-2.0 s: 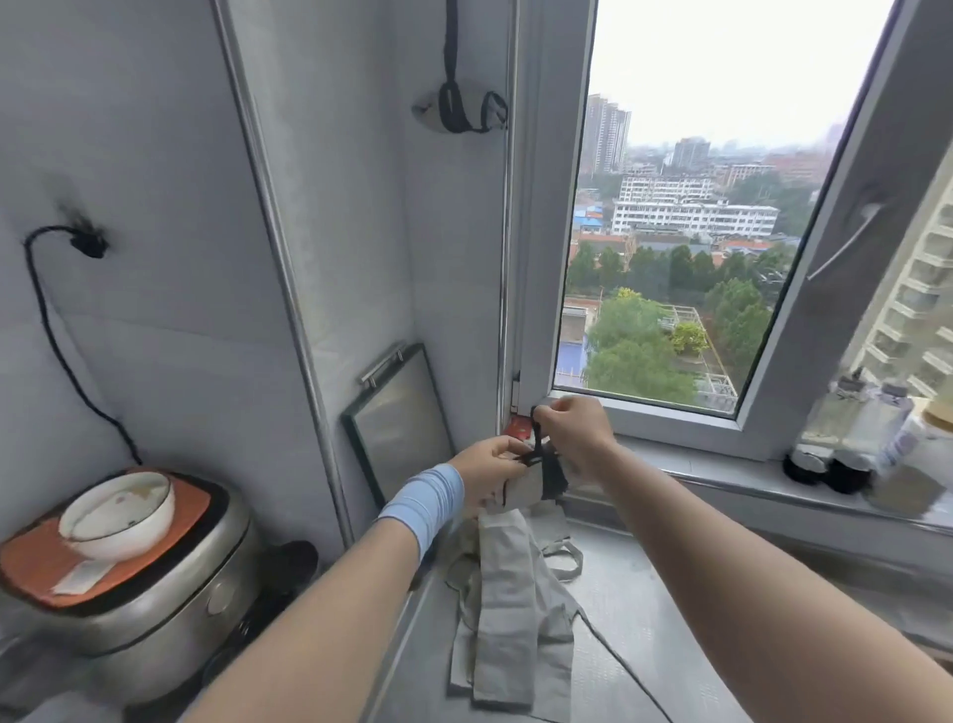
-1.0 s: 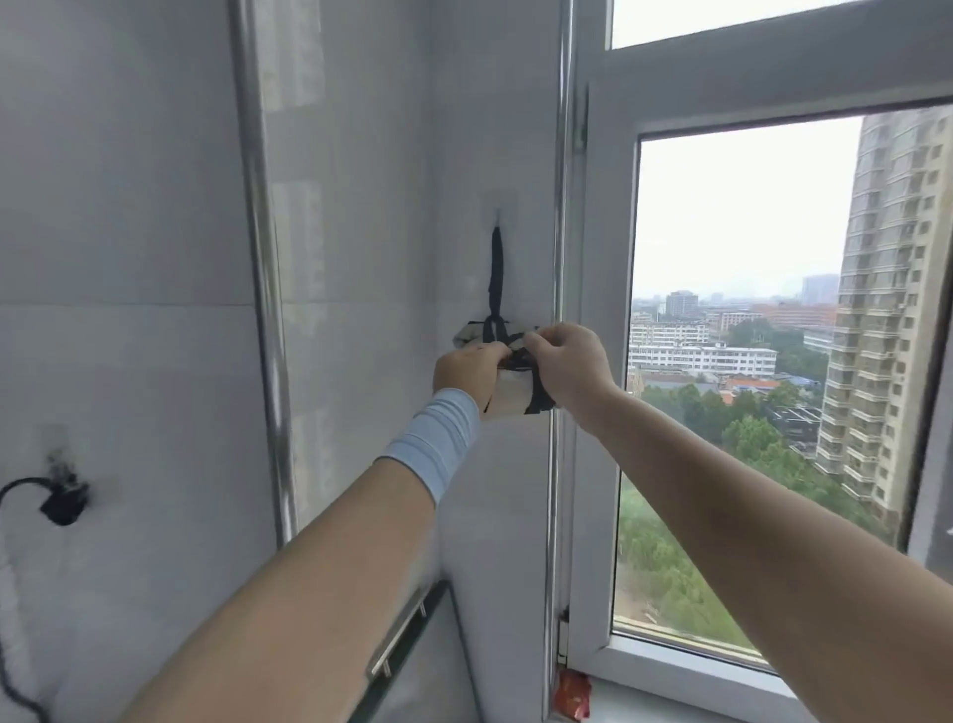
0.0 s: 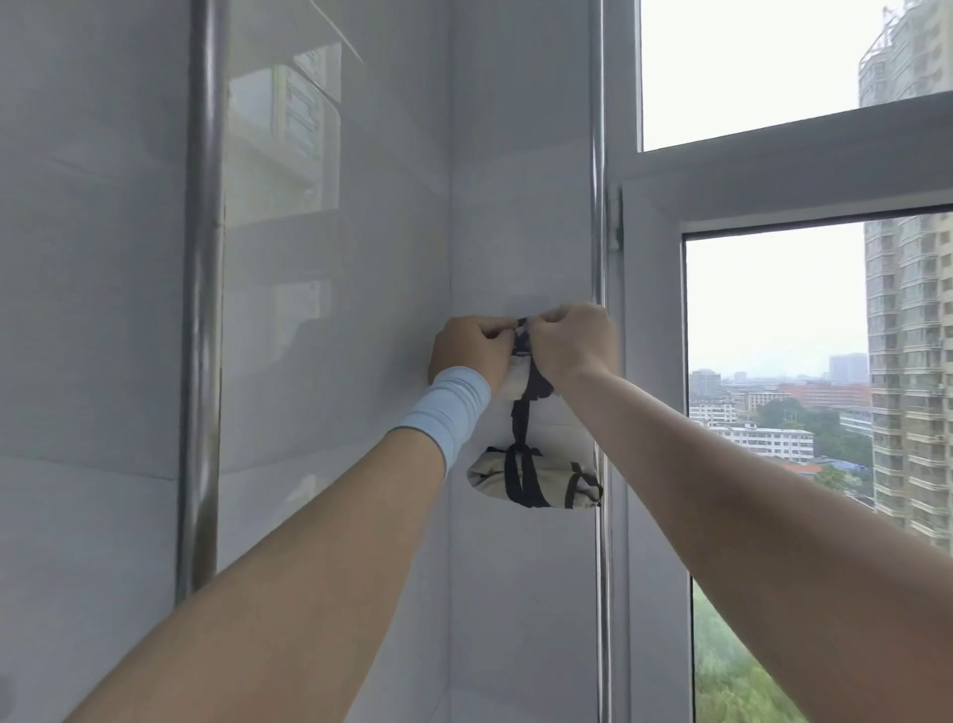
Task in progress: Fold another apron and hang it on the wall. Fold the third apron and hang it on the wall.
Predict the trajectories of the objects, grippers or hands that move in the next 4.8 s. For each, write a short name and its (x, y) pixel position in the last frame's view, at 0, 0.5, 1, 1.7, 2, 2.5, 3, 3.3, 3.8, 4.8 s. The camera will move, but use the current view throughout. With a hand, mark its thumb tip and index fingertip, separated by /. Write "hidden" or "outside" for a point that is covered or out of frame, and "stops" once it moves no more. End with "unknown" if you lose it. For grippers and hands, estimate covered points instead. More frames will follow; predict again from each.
rolled beige apron with black straps: (526, 374) (524, 418) (525, 439) (524, 443) (525, 469) hidden hidden hidden hidden hidden
left hand: (508, 329)/(523, 322) (503, 385)/(500, 419) (498, 413)/(508, 405) (504, 497)/(506, 469) outside outside outside outside outside outside
right hand: (538, 325)/(527, 341) (551, 379)/(562, 414) (550, 411)/(545, 422) (578, 463)/(563, 473) outside outside outside outside outside outside

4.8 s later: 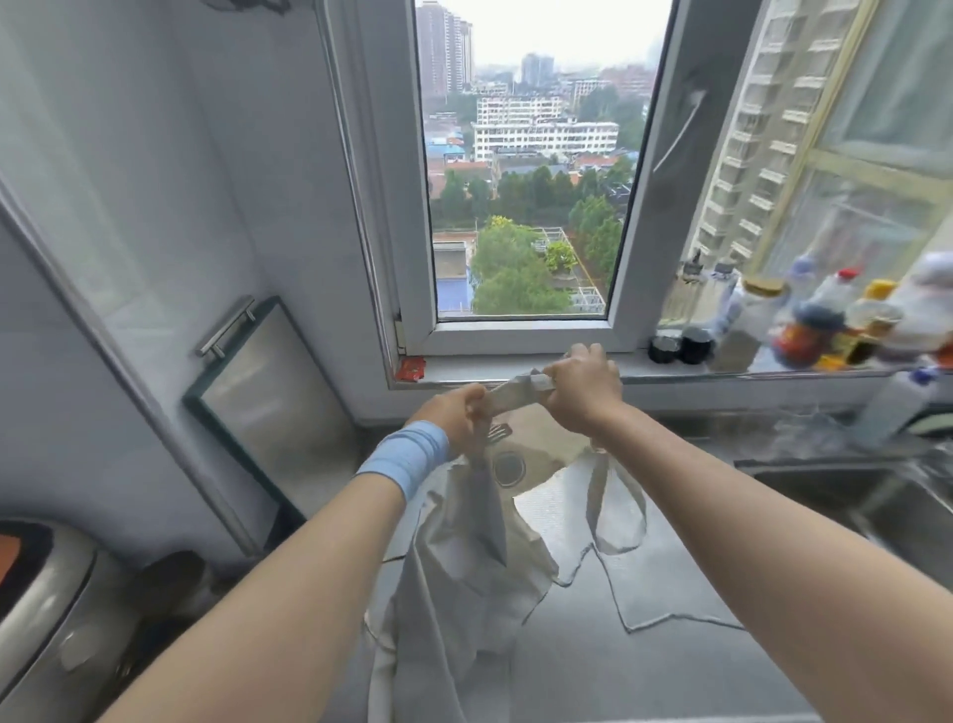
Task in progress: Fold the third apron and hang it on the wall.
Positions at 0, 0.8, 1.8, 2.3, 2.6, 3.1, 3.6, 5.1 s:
beige apron with beige straps: (474, 559) (503, 493) (544, 532) (545, 561) (536, 568) (606, 609) (631, 619) (635, 663)
left hand: (476, 419)/(491, 414) (462, 458)/(465, 439) (537, 621)/(516, 594) (509, 660)/(502, 631) (468, 659)/(474, 641) outside/(499, 695) (536, 667)/(548, 635) (547, 666)/(528, 592)
right hand: (540, 383)/(542, 385) (514, 467)/(498, 455) (533, 620)/(553, 565) (524, 670)/(539, 632) (550, 678)/(546, 679) (700, 691)/(700, 670) (591, 709)/(575, 647) (531, 572)/(533, 582)

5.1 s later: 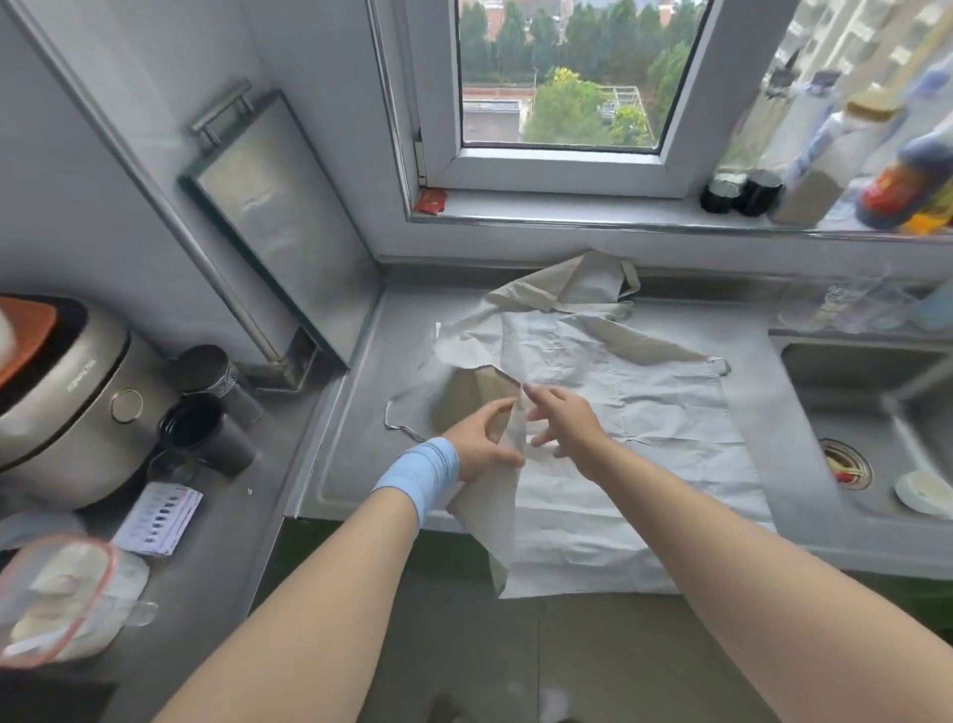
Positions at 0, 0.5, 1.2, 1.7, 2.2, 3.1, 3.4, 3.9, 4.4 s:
beige apron with beige straps: (596, 432) (625, 438) (599, 395) (591, 381) (591, 349) (593, 384) (595, 372) (603, 370) (609, 376)
left hand: (525, 461)/(518, 405) (565, 487)/(567, 468) (532, 311)/(533, 300) (549, 306)/(544, 273) (546, 244)/(537, 248) (520, 337)/(523, 315) (505, 351)/(499, 342) (550, 337)/(533, 315) (581, 344)/(584, 355)
right hand: (523, 387)/(525, 400) (650, 467)/(647, 445) (617, 318)/(608, 310) (601, 294)/(605, 291) (604, 236)/(600, 232) (562, 333)/(570, 308) (543, 335)/(536, 339) (571, 306)/(570, 312) (619, 298)/(626, 311)

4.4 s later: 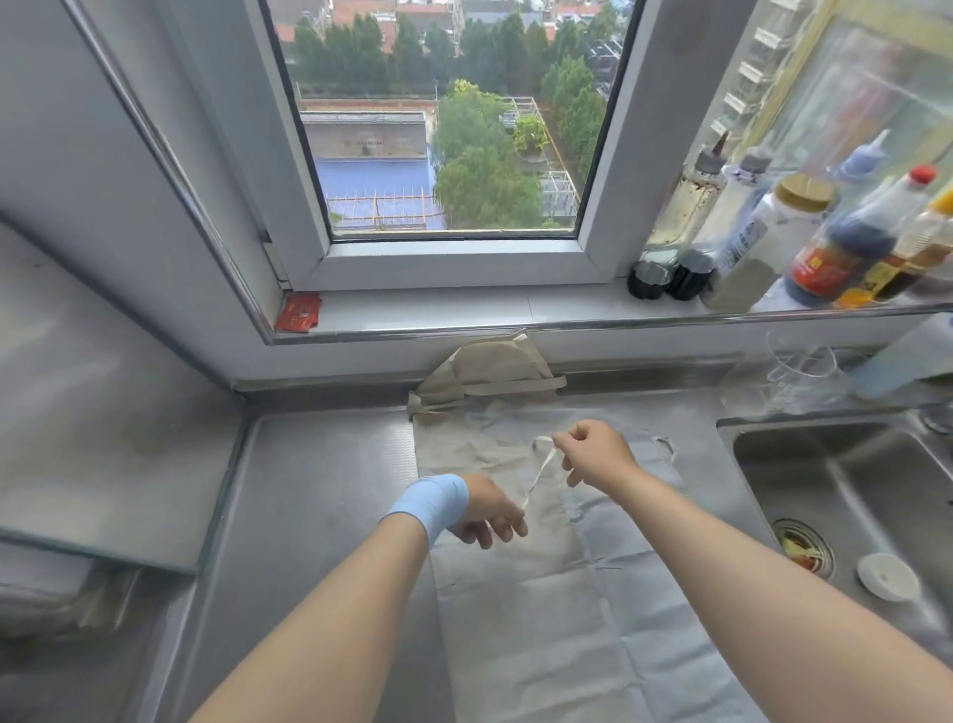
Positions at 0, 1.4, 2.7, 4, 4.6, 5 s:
beige apron with beige straps: (558, 559) (608, 586) (534, 626) (509, 558) (512, 546) (514, 551)
left hand: (517, 516)/(523, 533) (632, 674)/(590, 585) outside/(471, 722) (384, 450)/(392, 456) (465, 479)/(474, 479) (414, 480)/(441, 476)
right hand: (557, 435)/(567, 454) (712, 597)/(741, 564) (571, 703)/(542, 670) (484, 453)/(461, 440) (524, 436)/(519, 445) (522, 441)/(514, 450)

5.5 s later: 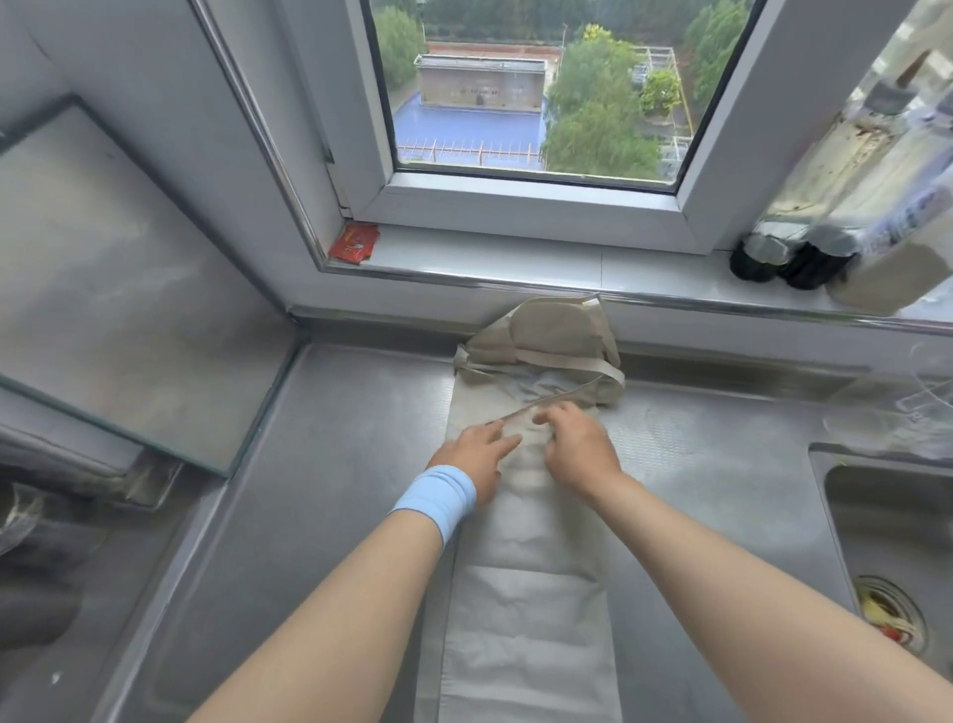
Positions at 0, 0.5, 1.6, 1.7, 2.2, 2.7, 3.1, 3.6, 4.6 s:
beige apron with beige straps: (529, 522) (533, 503) (519, 546) (521, 554) (510, 583) (510, 608) (526, 672) (535, 550) (531, 530)
left hand: (491, 466)/(516, 437) (578, 385)/(572, 385) (483, 541)/(505, 495) (472, 553)/(498, 511) outside/(500, 713) outside outside (498, 559)/(516, 529) (496, 544)/(511, 466)
right hand: (556, 439)/(536, 423) (592, 423)/(598, 441) (535, 517)/(538, 462) (544, 522)/(539, 467) outside outside outside (593, 537)/(620, 490) (572, 518)/(566, 479)

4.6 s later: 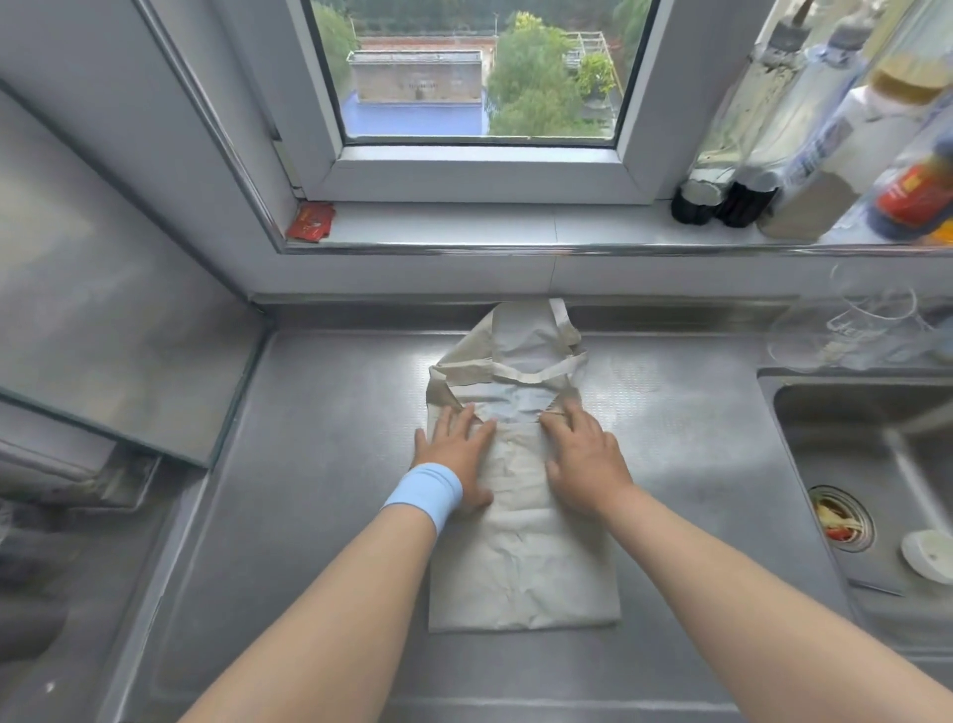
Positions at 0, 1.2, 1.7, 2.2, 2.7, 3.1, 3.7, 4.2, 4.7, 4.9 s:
beige apron with beige straps: (517, 477) (506, 472) (511, 475) (521, 462) (523, 456) (518, 463) (519, 504) (509, 512) (512, 519) (518, 549)
left hand: (486, 493)/(492, 420) (422, 307)/(428, 310) (500, 362)/(515, 360) (545, 353)/(544, 333) (529, 338)/(541, 336) (530, 365)/(547, 352) (494, 445)/(500, 436) (492, 601)/(510, 551) (506, 689)/(512, 620) (477, 641)/(479, 649)
right hand: (554, 461)/(545, 426) (536, 334)/(517, 311) (559, 344)/(558, 344) (577, 334)/(571, 327) (584, 392)/(588, 390) (573, 389)/(547, 378) (554, 447)/(534, 426) (539, 637)/(542, 593) (563, 638)/(572, 638) (564, 666)/(581, 625)

